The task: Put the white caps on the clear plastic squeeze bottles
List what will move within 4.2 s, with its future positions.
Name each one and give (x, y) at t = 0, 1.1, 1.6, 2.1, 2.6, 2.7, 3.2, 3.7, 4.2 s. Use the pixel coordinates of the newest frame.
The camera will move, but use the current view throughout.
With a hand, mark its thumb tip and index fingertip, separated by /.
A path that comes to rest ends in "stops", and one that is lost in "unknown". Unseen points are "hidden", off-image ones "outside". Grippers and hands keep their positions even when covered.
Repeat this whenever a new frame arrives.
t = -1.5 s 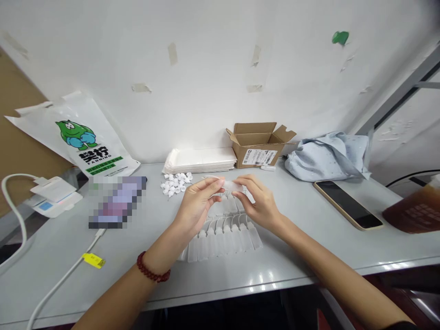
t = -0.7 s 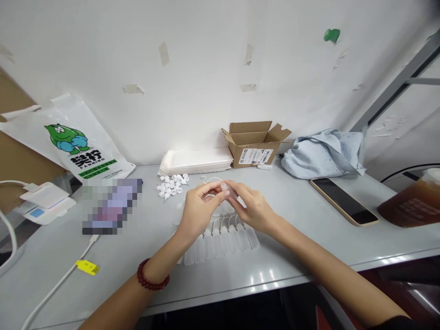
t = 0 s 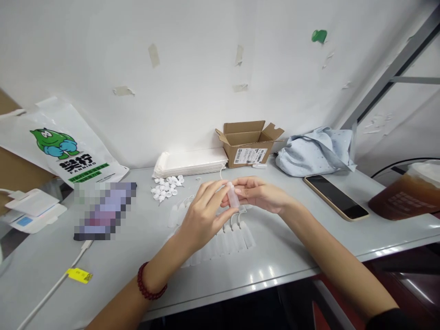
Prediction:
clear plastic squeeze bottle: (233, 197) (260, 242) (260, 241) (258, 239) stops
clear plastic squeeze bottle: (260, 166) (260, 166) (260, 166) (260, 166) (260, 166) (261, 167) (262, 168) (255, 169) (238, 177)
thin curved nozzle tip: (198, 180) (198, 180) (198, 180) (198, 180) (198, 180) (197, 181) (197, 182) (213, 177) (226, 184)
left hand: (235, 208)/(236, 187) (266, 255)/(264, 235) (265, 250)/(262, 231) (262, 250)/(258, 228) (193, 189)/(199, 186) (190, 190)/(197, 187) (191, 192)/(199, 187) (199, 191)/(212, 184) (209, 201)/(223, 188)
right hand: (235, 192)/(224, 190) (260, 230)/(265, 231) (260, 230)/(263, 230) (258, 215)/(263, 219) (263, 171)/(259, 167) (263, 172)/(258, 167) (264, 173)/(259, 170) (256, 173)/(253, 169) (240, 180)/(232, 174)

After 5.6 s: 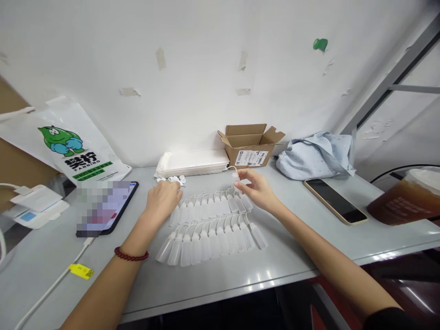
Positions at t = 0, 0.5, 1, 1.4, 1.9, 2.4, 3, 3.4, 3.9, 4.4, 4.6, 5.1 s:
clear plastic squeeze bottle: (237, 182) (228, 191) (224, 196) (230, 193) (231, 193) (229, 194) (227, 194) (227, 194) (229, 192) (227, 194) (227, 194) (230, 190)
small white cap: hidden (208, 188) (217, 192) (219, 194) (220, 195) (220, 195) (220, 196) (220, 196) (221, 193) (222, 196) (221, 196) (220, 193)
thin curved nozzle tip: (233, 171) (224, 180) (215, 185) hidden hidden hidden hidden hidden hidden hidden hidden hidden
left hand: (180, 191)/(179, 195) (209, 187)/(205, 187) (220, 190)/(219, 189) (222, 193)/(217, 189) (222, 194)/(212, 191) (223, 196)/(213, 186) (224, 200)/(226, 201) (225, 198)/(225, 208) (223, 193)/(224, 204) (224, 196)/(222, 208) (223, 199)/(223, 205) (221, 190)/(220, 206)
right hand: (235, 183)/(234, 178) (229, 192)/(223, 187) (224, 202)/(219, 196) (227, 196)/(226, 186) (228, 192)/(229, 188) (228, 192)/(231, 189) (229, 190)/(233, 188) (229, 190)/(232, 187) (229, 192)/(227, 189) (229, 191)/(227, 197) (229, 187)/(232, 199) (229, 192)/(225, 188)

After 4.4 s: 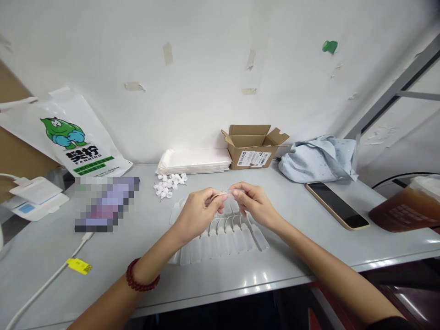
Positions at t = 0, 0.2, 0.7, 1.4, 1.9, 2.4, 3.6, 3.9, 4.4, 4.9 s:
clear plastic squeeze bottle: (232, 193) (232, 194) (235, 189) (235, 192) (234, 192) (244, 172) (247, 173) stops
clear plastic squeeze bottle: hidden hidden hidden hidden hidden (247, 202) (247, 202) (247, 202) (248, 203) (242, 184)
small white cap: (225, 195) (224, 196) (224, 192) (226, 195) (226, 196) (236, 172) (239, 173) stops
small white cap: hidden hidden hidden hidden hidden hidden hidden hidden (191, 183) (207, 187)
left hand: (227, 196)/(225, 207) (226, 198)/(225, 204) (225, 189)/(223, 206) (228, 195)/(222, 215) (227, 199)/(226, 212) (181, 184)/(182, 188) (169, 193)/(166, 200) (169, 188)/(164, 197) (195, 186)/(190, 184) (210, 190)/(210, 186)
right hand: (232, 191)/(229, 196) (233, 187)/(235, 200) (232, 192)/(228, 188) (236, 189)/(233, 193) (239, 186)/(236, 195) (248, 171)/(242, 171) (248, 177)/(244, 170) (251, 176)/(246, 172) (248, 200)/(252, 201) (245, 189)/(249, 191)

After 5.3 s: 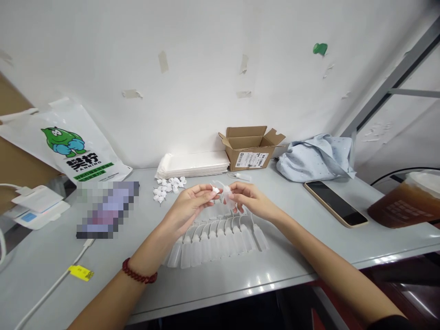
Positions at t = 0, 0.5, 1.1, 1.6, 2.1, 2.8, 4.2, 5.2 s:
clear plastic squeeze bottle: (228, 195) (224, 200) (225, 200) (223, 199) (222, 203) (231, 199) (230, 193) (228, 198)
small white cap: (215, 190) (217, 190) (217, 189) (216, 190) (216, 190) (223, 199) (219, 195) (222, 204)
left hand: (217, 191)/(216, 189) (218, 191)/(219, 188) (217, 191)/(218, 190) (219, 192)/(217, 190) (219, 194)/(220, 189) (225, 198)/(223, 209) (222, 194)/(220, 212) (223, 207)/(219, 213)
right hand: (228, 195)/(226, 197) (227, 201)/(222, 203) (228, 196)/(221, 203) (223, 206)/(220, 203) (226, 204)/(218, 210) (232, 189)/(230, 199) (233, 191)/(229, 190) (234, 189)/(230, 195)

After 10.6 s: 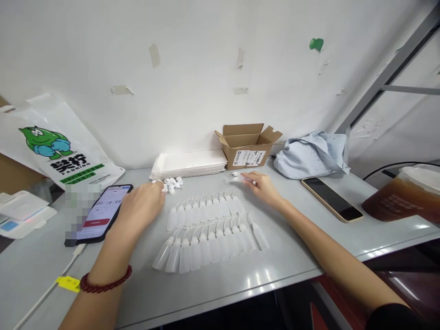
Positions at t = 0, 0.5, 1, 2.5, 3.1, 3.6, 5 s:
clear plastic squeeze bottle: (261, 237) (261, 237) (261, 237) (262, 233) (245, 202) (234, 200) (233, 207)
small white cap: hidden hidden (165, 202) (208, 195) (214, 199) (222, 205) (220, 206)
right hand: (242, 181)/(237, 176) (248, 179)/(241, 174) (251, 176)/(246, 171) (253, 235)/(270, 234) (243, 202)/(248, 197) (232, 205)/(233, 200) (230, 207)/(223, 202)

